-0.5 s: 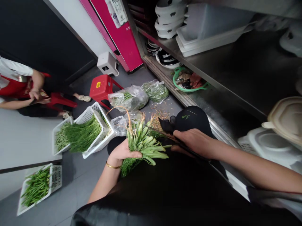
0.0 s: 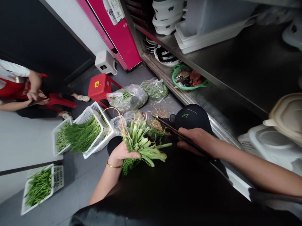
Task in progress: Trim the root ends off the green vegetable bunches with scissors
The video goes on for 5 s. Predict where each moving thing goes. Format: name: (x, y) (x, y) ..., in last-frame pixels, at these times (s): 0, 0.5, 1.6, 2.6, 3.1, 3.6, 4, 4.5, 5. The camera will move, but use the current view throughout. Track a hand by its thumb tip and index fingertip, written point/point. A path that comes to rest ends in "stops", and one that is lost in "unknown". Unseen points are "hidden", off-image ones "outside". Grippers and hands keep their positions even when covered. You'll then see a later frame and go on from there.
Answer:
black-handled scissors: (177, 133) (172, 136) (174, 136) (175, 140) (180, 136) (176, 131) (173, 138) (172, 140) (174, 129)
left hand: (139, 157)/(143, 149) (139, 161)/(143, 153) (142, 160)/(149, 150) (141, 160)/(143, 156) (142, 159)/(142, 156) (143, 157)/(144, 153) (148, 155)/(149, 151) (146, 158)/(151, 150) (147, 156)/(150, 151)
right hand: (177, 142)/(184, 143) (171, 143)/(178, 141) (174, 146)/(182, 143) (175, 151)/(184, 149) (178, 146)/(189, 146) (175, 139)/(185, 140) (173, 148)/(182, 141) (173, 150)/(181, 143) (174, 140)/(182, 141)

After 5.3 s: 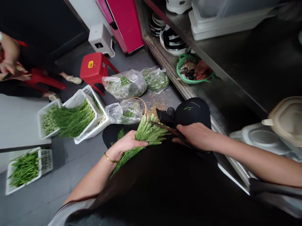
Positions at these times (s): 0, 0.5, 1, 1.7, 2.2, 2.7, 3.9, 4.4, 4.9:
black-handled scissors: (175, 131) (173, 132) (172, 134) (175, 134) (175, 135) (181, 128) (175, 130) (173, 131) (173, 133)
left hand: (149, 145)/(150, 142) (147, 148)/(151, 141) (144, 136)/(146, 135) (145, 134)/(146, 132) (148, 136)/(147, 141) (148, 136)/(146, 141) (147, 134)/(146, 145) (147, 134)/(145, 146) unknown
right hand: (173, 139)/(181, 135) (173, 138)/(180, 135) (174, 141)/(180, 137) (175, 143)/(182, 137) (175, 143)/(182, 137) (179, 138)/(187, 134) (173, 137)/(180, 133) (172, 139)/(179, 135) (172, 141)/(179, 137)

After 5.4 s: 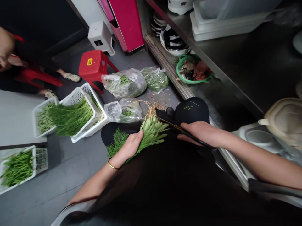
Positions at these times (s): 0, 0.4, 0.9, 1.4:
black-handled scissors: (178, 127) (174, 128) (177, 133) (173, 135)
left hand: (143, 131)/(140, 144) (145, 133)/(143, 145) (148, 136)/(145, 145) (149, 138)/(146, 145)
right hand: (177, 137)/(184, 135) (175, 134)/(182, 133) (177, 141)/(188, 142) (171, 142)/(181, 143)

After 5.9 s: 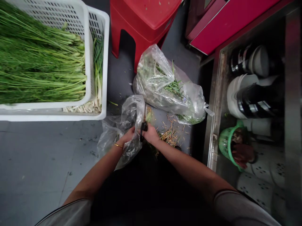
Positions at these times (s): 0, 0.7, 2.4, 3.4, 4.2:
black-handled scissors: (144, 124) (160, 122) (193, 141) hidden hidden
bunch of fennel greens: (137, 126) (125, 127) (9, 148) hidden hidden
clear plastic bag: (124, 131) (122, 137) (126, 138) stops
left hand: (143, 135)/(143, 131) (125, 132)/(132, 128) (64, 187)/(82, 155) unknown
right hand: (139, 131)/(142, 128) (156, 133)/(156, 131) (193, 152)/(192, 148) unknown

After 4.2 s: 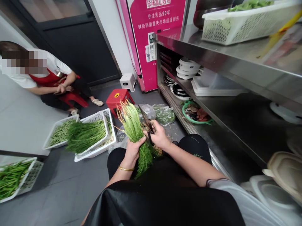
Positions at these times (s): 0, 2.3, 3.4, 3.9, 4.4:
black-handled scissors: (148, 124) (88, 116) (128, 126) (119, 125) (110, 123)
bunch of fennel greens: (138, 137) (112, 156) (102, 154) (107, 150) (112, 147)
left hand: (145, 137)/(142, 132) (110, 166)/(117, 153) (113, 142)/(119, 152) unknown
right hand: (143, 133)/(147, 128) (87, 146)/(95, 134) (119, 129)/(123, 137) unknown

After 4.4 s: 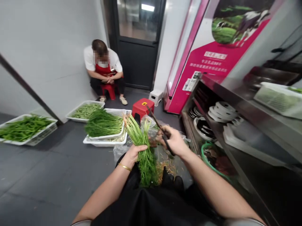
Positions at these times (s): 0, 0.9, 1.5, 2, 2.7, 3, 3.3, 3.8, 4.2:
black-handled scissors: (160, 129) (171, 142) (194, 126) (196, 135) (194, 142) (198, 141) (214, 132) (173, 125) (229, 112)
bunch of fennel greens: (143, 148) (165, 153) (187, 134) (172, 151) (178, 158) (180, 159) (173, 153) (172, 156) (161, 149)
left hand: (146, 147)/(148, 140) (174, 154)/(174, 152) (179, 136)/(175, 119) (177, 153)/(177, 151) (184, 149)/(183, 152) (181, 152)/(182, 156) (182, 155)/(178, 153) (178, 154)/(179, 152) (168, 145)/(166, 143)
right hand: (158, 136)/(162, 133) (167, 145)/(172, 138) (182, 130)/(184, 121) (191, 134)/(186, 137) (188, 144)/(189, 147) (190, 145)/(191, 147) (204, 136)/(207, 137) (174, 134)/(175, 132) (205, 123)/(207, 126)

